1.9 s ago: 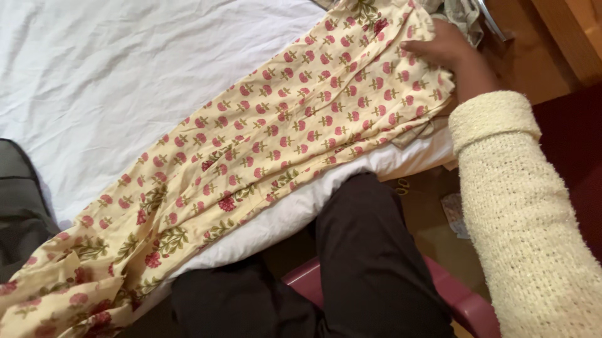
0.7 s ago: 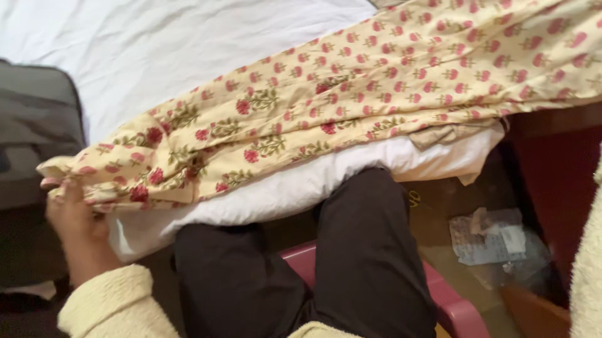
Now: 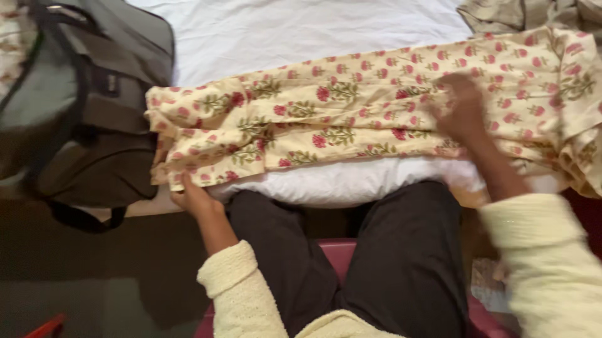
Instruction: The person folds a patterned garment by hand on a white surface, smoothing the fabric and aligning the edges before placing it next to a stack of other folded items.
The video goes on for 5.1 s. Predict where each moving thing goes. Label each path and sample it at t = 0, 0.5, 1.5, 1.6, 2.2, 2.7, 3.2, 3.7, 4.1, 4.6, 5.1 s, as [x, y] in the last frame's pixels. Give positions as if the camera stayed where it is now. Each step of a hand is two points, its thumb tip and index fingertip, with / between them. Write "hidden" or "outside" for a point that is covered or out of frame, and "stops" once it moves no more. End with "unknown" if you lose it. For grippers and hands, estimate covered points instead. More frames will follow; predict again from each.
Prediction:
cream floral patterned garment: [381, 105] [367, 107] [385, 104] [385, 101] [397, 99] [382, 93] [370, 90] [370, 89] [368, 88] [370, 94] [379, 92]
left hand: [185, 171]/[178, 172] [189, 171]/[186, 170] [240, 147]/[220, 145] [242, 146]/[220, 143] [293, 110]/[298, 105] [312, 124]/[312, 114] [315, 110]/[319, 101] [325, 93]/[324, 81] [321, 91]/[322, 80] [328, 112]/[330, 104] [328, 127]/[333, 120]
right hand: [427, 108]/[437, 89] [239, 168]/[234, 153] [358, 130]/[360, 104] [353, 134]/[349, 110] [354, 133]/[346, 118] [336, 154]/[324, 143] [344, 135]/[338, 122] [355, 117]/[361, 89] [356, 107]/[358, 107] [368, 123]/[378, 115] [375, 110]/[381, 97]

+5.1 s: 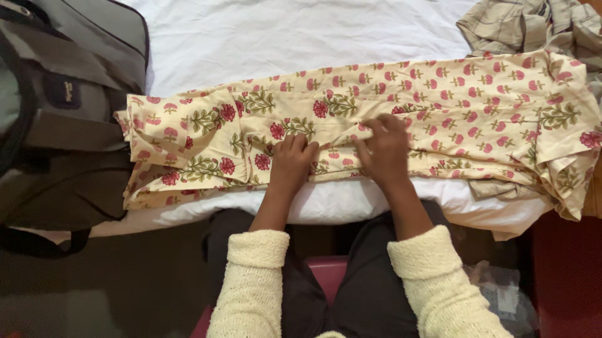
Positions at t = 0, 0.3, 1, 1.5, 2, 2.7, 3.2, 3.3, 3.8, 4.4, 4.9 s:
left hand: [310, 155]/[315, 147] [311, 158]/[314, 142] [227, 146]/[229, 136] [235, 161]/[218, 142] [175, 163]/[148, 165] [217, 158]/[211, 153] [335, 185]/[334, 164] [321, 176]/[318, 159] [215, 156]/[196, 153] [234, 157]/[193, 142] [218, 146]/[173, 144]
right hand: [360, 140]/[368, 126] [341, 154]/[335, 139] [359, 148]/[356, 141] [341, 156]/[338, 140] [301, 182]/[297, 152] [300, 180]/[298, 147] [334, 145]/[343, 121] [333, 147]/[343, 116] [331, 146]/[339, 121] [345, 141]/[350, 111] [301, 175]/[303, 144]

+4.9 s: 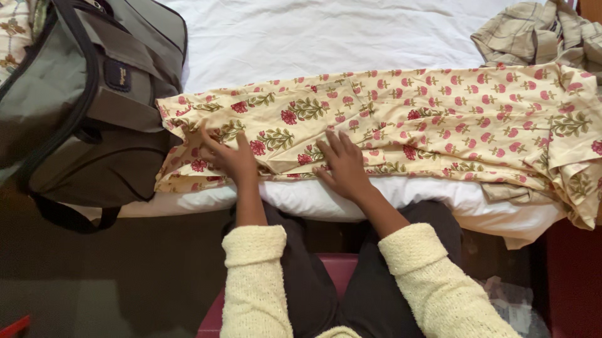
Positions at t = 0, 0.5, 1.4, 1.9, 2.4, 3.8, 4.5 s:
cream floral patterned garment: [384, 122] [384, 122] [381, 117] [377, 111] [377, 102] [382, 111] [375, 105]
left hand: [243, 135]/[203, 129] [222, 119]/[194, 104] [220, 105]/[178, 105] [212, 109]/[171, 84] [230, 111]/[197, 97] [294, 107]/[289, 87] [230, 81]/[224, 72]
right hand: [317, 168]/[322, 138] [317, 170]/[320, 139] [317, 170]/[319, 136] [315, 161]/[319, 129] [319, 75]/[318, 70] [298, 113]/[299, 91] [312, 70]/[313, 61]

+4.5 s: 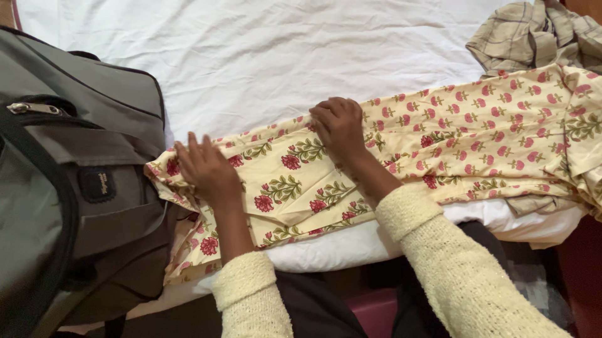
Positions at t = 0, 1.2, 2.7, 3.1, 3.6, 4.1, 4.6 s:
cream floral patterned garment: [390, 152] [386, 151] [384, 153] [393, 144] [397, 144] [395, 160] [360, 175]
left hand: [218, 146]/[209, 137] [271, 153]/[254, 136] [316, 215]/[302, 194] [293, 200]/[287, 193] [320, 208]/[327, 183] [332, 198]/[342, 174] [367, 219]/[343, 175]
right hand: [312, 121]/[312, 111] [292, 147]/[292, 123] [574, 218]/outside [556, 198]/[590, 179] outside [565, 117]/[566, 90] [405, 141]/[394, 115]

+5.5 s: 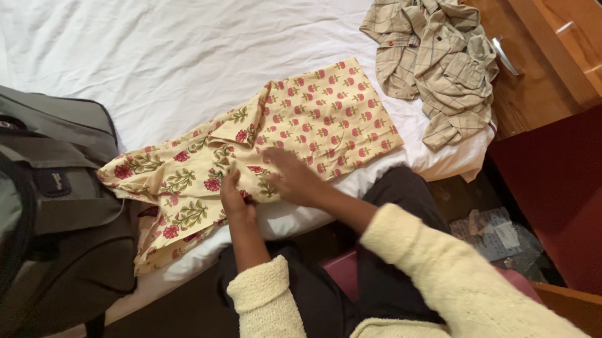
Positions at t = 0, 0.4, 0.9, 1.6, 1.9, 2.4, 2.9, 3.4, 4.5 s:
cream floral patterned garment: [265, 146] [252, 149] [245, 154] [242, 153] [244, 155] [240, 154] [240, 154] [275, 140] [301, 141]
left hand: [233, 173]/[235, 162] [210, 186]/[194, 167] [208, 184]/[174, 173] [194, 192]/[163, 186] [195, 192]/[161, 184] [189, 186]/[162, 186] [284, 179]/[255, 157] [284, 177]/[285, 158] [250, 191]/[228, 181]
right hand: [267, 178]/[267, 151] [353, 142]/[366, 121] [345, 137]/[358, 118] [343, 140]/[355, 117] [340, 142]/[354, 118] [339, 145]/[359, 113] [346, 121]/[340, 117] [393, 106]/[385, 95] [275, 127]/[270, 118]

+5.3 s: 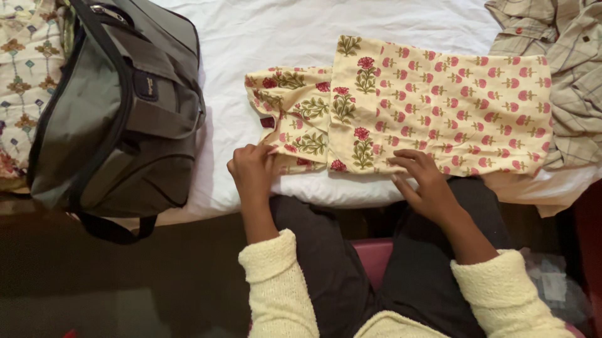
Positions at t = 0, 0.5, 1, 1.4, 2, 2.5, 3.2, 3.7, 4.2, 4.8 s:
cream floral patterned garment: [400, 111] [407, 117] [405, 121] [407, 121] [398, 122] [399, 124] [397, 106] [387, 106] [393, 111] [391, 121]
left hand: [274, 157]/[270, 148] [259, 159]/[256, 155] [257, 162]/[251, 160] [264, 160]/[241, 156] [252, 164]/[244, 165] [263, 129]/[255, 124] [244, 84]/[226, 76] [236, 71]/[235, 70] [349, 129]/[334, 103] [248, 146]/[238, 136]
right hand: [393, 181]/[391, 162] [375, 189]/[375, 157] [384, 178]/[380, 147] [537, 154]/[562, 151] [555, 143]/[566, 144] [552, 109]/[550, 123] [549, 72]/[549, 78] [537, 59]/[547, 58] [389, 122]/[404, 96] [370, 159]/[373, 133]

